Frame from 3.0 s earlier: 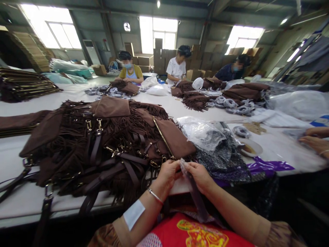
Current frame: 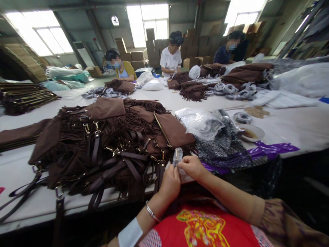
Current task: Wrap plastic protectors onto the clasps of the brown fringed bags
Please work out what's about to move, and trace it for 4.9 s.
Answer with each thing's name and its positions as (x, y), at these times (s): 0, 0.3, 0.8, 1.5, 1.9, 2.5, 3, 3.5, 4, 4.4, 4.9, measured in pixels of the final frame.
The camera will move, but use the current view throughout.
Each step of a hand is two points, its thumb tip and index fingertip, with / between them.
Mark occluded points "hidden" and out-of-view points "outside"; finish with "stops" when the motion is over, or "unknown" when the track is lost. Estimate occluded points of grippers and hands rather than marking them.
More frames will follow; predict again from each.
brown strap with plastic-wrapped clasp: (176, 165) (179, 162) (179, 156) (179, 157) (179, 159) (179, 162) (179, 164) (178, 163) (178, 165) (178, 165) (174, 175)
right hand: (178, 163)/(183, 168) (181, 164)/(184, 170) (178, 167)/(181, 168) (242, 119)/(241, 124) (239, 123)/(239, 126) (244, 137)/(245, 140) (183, 167)/(186, 173) (177, 167)/(183, 173) (178, 168)/(184, 174) (178, 169)/(181, 173) (177, 164)/(176, 165)

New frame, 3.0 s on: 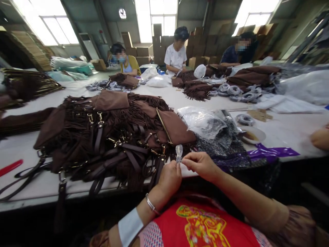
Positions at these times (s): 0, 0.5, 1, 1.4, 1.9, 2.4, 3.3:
brown strap with plastic-wrapped clasp: (178, 159) (178, 158) (178, 160) (178, 160) (173, 169) (178, 169) (190, 170)
left hand: (179, 164)/(180, 169) (176, 166)/(177, 169) (176, 166)/(176, 170) (178, 163)/(181, 171) (175, 162)/(177, 167) (179, 159)/(183, 167) (177, 158)/(177, 159)
right hand: (183, 161)/(185, 168) (177, 162)/(183, 168) (178, 163)/(183, 169) (178, 164)/(180, 168) (177, 158)/(175, 160) (175, 158)/(174, 160) (188, 160)/(189, 165)

